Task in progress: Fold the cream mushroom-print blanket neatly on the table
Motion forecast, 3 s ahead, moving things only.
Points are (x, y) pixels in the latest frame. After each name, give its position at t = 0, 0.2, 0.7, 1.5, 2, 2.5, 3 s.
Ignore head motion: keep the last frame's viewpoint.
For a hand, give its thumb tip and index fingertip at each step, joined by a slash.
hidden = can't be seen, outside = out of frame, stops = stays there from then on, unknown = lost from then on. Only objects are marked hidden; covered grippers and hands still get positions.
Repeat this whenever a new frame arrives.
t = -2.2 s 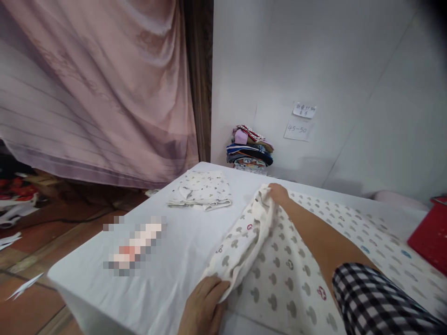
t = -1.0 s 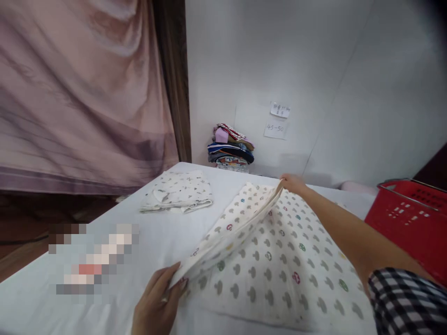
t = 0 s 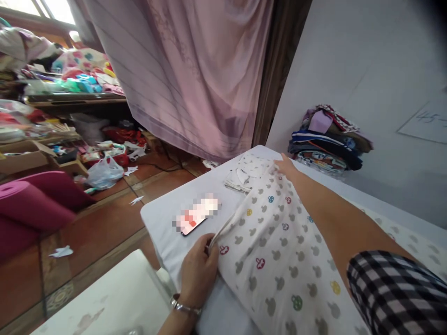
cream mushroom-print blanket: (307, 265) (323, 268) (362, 261) (362, 268) (365, 272) (364, 272) (400, 297)
left hand: (215, 245)/(216, 238) (214, 246)/(215, 235) (216, 247)/(216, 239) (219, 242)/(217, 240) (213, 238)/(216, 230) (222, 232)/(216, 226) (205, 239)/(207, 226)
right hand: (274, 159)/(275, 153) (263, 180)/(259, 177) (240, 216)/(238, 215) (235, 222)/(227, 221) (228, 237)/(219, 235) (220, 233)/(213, 223) (242, 290)/(236, 265)

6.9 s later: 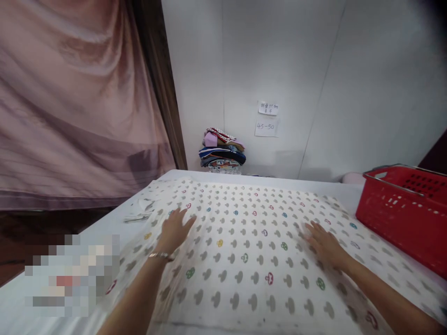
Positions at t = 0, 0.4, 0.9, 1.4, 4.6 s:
left hand: (192, 219)/(186, 211) (207, 200)/(201, 194) (197, 192)/(191, 189) (191, 196)/(184, 191) (131, 287)/(130, 271)
right hand: (307, 236)/(304, 225) (263, 201)/(263, 197) (259, 194)/(261, 190) (253, 198)/(254, 193) unknown

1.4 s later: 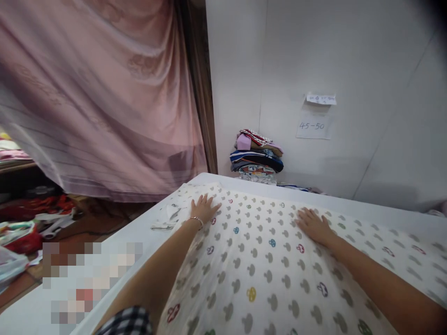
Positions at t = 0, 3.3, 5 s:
left hand: (220, 206)/(214, 199) (144, 328)/(148, 299) outside

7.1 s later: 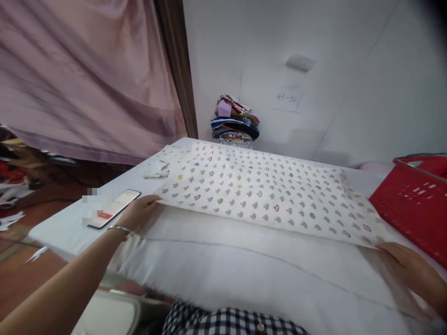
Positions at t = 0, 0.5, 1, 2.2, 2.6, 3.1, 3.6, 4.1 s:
cream mushroom-print blanket: (265, 189) (266, 197) (267, 199) (262, 212) (260, 213) (260, 213) (260, 213) (255, 208)
left hand: (157, 204)/(160, 200) (136, 225)/(141, 219) (159, 231)/(168, 216) (227, 247)/(222, 252) (227, 252)/(224, 252) (201, 244)/(204, 244) (171, 243)/(177, 236) (141, 214)/(138, 226)

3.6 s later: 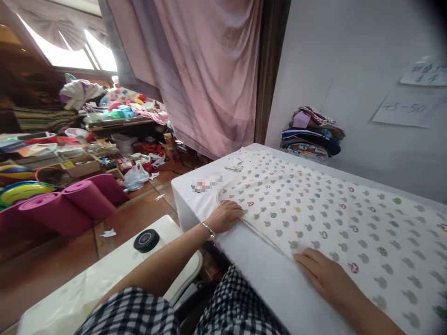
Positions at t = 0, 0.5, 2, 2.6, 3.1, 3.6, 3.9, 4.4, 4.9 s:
cream mushroom-print blanket: (342, 221) (340, 219) (320, 197) (328, 197) (328, 197) (347, 208) (342, 209) stops
left hand: (239, 219)/(244, 216) (222, 189)/(217, 197) (214, 186)/(212, 192) (269, 224)/(281, 215) unknown
right hand: (303, 266)/(294, 262) (294, 262)/(285, 257) unknown

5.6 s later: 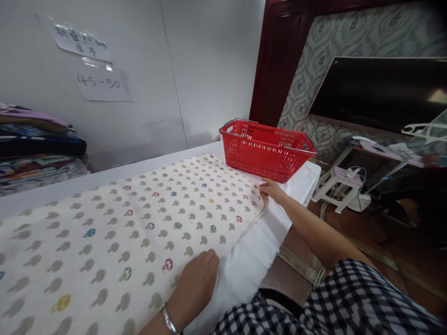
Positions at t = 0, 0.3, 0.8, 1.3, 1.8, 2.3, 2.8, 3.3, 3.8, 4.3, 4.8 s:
left hand: (209, 268)/(216, 272) (212, 266)/(216, 271) (210, 265)/(216, 270) (212, 261)/(220, 262) (216, 263)/(222, 263) (214, 257)/(221, 259) (223, 252)/(222, 257) (218, 254)/(222, 256) (217, 257)/(223, 258) (215, 258)/(223, 259) (223, 261)/(227, 261)
right hand: (259, 189)/(260, 180) (260, 191)/(261, 184) (266, 196)/(266, 193) (266, 192)/(271, 192) (269, 193)/(270, 193) (271, 193)/(271, 189) (265, 211)/(261, 212) (269, 211)/(263, 212) (270, 213)/(264, 216) (266, 191)/(265, 187) (264, 190)/(263, 188)

